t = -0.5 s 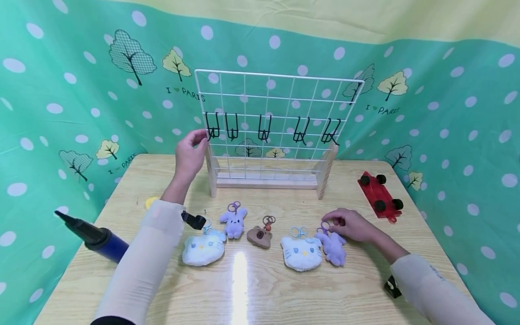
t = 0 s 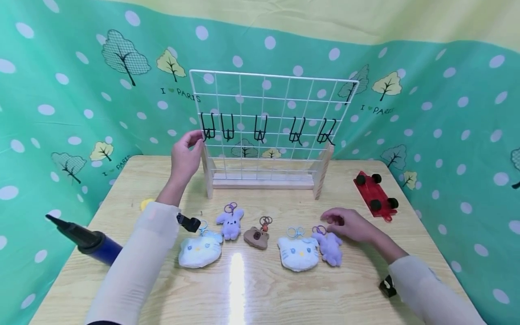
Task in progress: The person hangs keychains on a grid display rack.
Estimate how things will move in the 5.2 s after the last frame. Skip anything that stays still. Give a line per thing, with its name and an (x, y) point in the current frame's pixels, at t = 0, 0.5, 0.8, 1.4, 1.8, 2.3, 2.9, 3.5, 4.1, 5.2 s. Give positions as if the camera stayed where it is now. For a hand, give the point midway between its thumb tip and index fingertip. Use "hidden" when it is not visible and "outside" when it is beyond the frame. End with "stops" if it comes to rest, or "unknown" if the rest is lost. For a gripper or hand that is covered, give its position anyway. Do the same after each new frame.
purple bunny plush keychain: (330, 248) (330, 248) (329, 250) (327, 235) (328, 210) (328, 202) (325, 189) (326, 181) (326, 169) (322, 161)
right hand: (323, 226) (324, 231) (327, 228) (332, 213) (337, 197) (336, 186) (335, 174) (337, 162) (337, 149) (332, 142)

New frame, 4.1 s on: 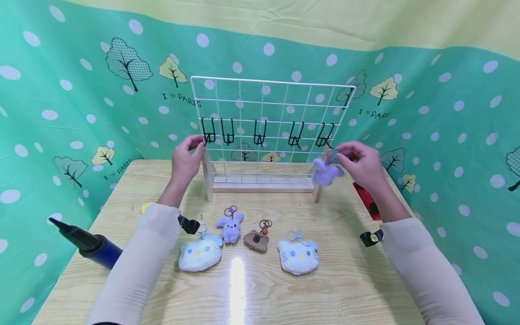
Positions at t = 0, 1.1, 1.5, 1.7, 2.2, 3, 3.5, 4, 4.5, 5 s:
purple bunny plush keychain: (325, 172) (321, 165) (319, 163) stops
right hand: (335, 152) (331, 145) (328, 144) (328, 143) (331, 146) (329, 172) (321, 187) (307, 201) (294, 222) (290, 233)

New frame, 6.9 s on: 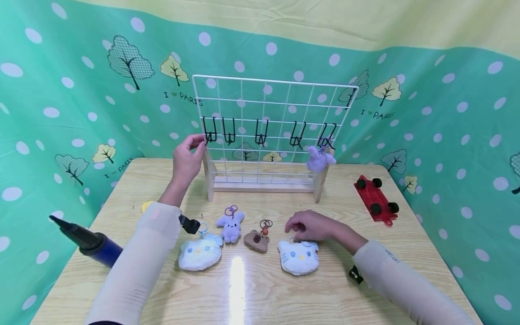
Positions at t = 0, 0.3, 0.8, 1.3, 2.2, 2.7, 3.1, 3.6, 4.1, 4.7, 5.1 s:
Hello Kitty plush pouch keychain: (299, 257) (299, 257) (299, 257) (299, 257) (299, 257) (298, 256) (299, 249) (299, 233) (294, 210) (295, 197) (296, 180)
right hand: (287, 238) (290, 240) (291, 239) (291, 237) (299, 234) (302, 232) (302, 221) (303, 207) (301, 191) (305, 174) (306, 164)

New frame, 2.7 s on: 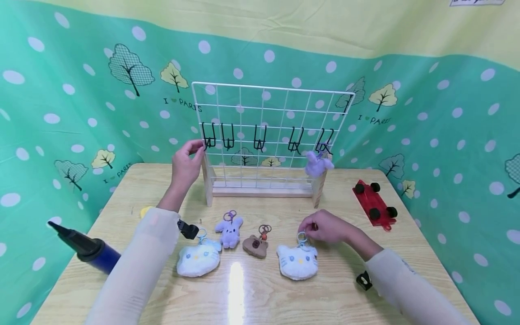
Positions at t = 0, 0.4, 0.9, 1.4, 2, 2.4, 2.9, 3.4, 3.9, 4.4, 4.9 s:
Hello Kitty plush pouch keychain: (297, 262) (298, 254) (297, 238) (292, 215) (294, 202) (294, 185) (295, 183) (294, 180) (293, 178) (290, 176) (290, 174)
right hand: (301, 237) (300, 226) (301, 212) (300, 196) (303, 179) (304, 169) (304, 163) (302, 158) (301, 155) (299, 153) (298, 151)

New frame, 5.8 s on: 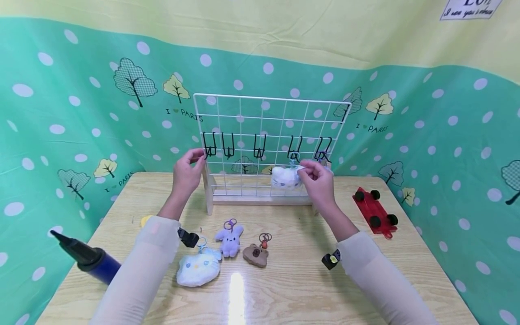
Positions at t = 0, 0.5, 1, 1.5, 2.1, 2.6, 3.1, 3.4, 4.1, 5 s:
right hand: (297, 167) (289, 185) (278, 201) (266, 219) (261, 233) (263, 239) (261, 238) (261, 238) (265, 239) (265, 237)

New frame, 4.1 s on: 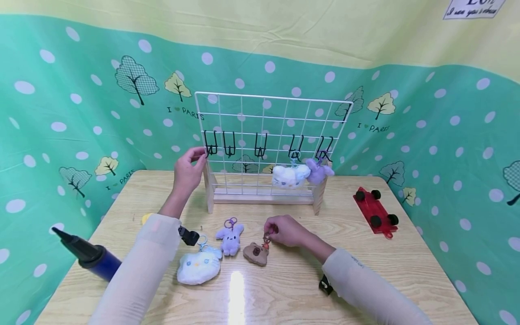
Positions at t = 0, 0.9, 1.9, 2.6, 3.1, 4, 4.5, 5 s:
brown capybara plush keychain: (256, 254) (256, 254) (261, 241) (264, 226) (267, 214) (265, 199) (260, 193) (260, 188)
right hand: (265, 238) (266, 235) (267, 219) (265, 207) (268, 195) (266, 180) (264, 173) (264, 166)

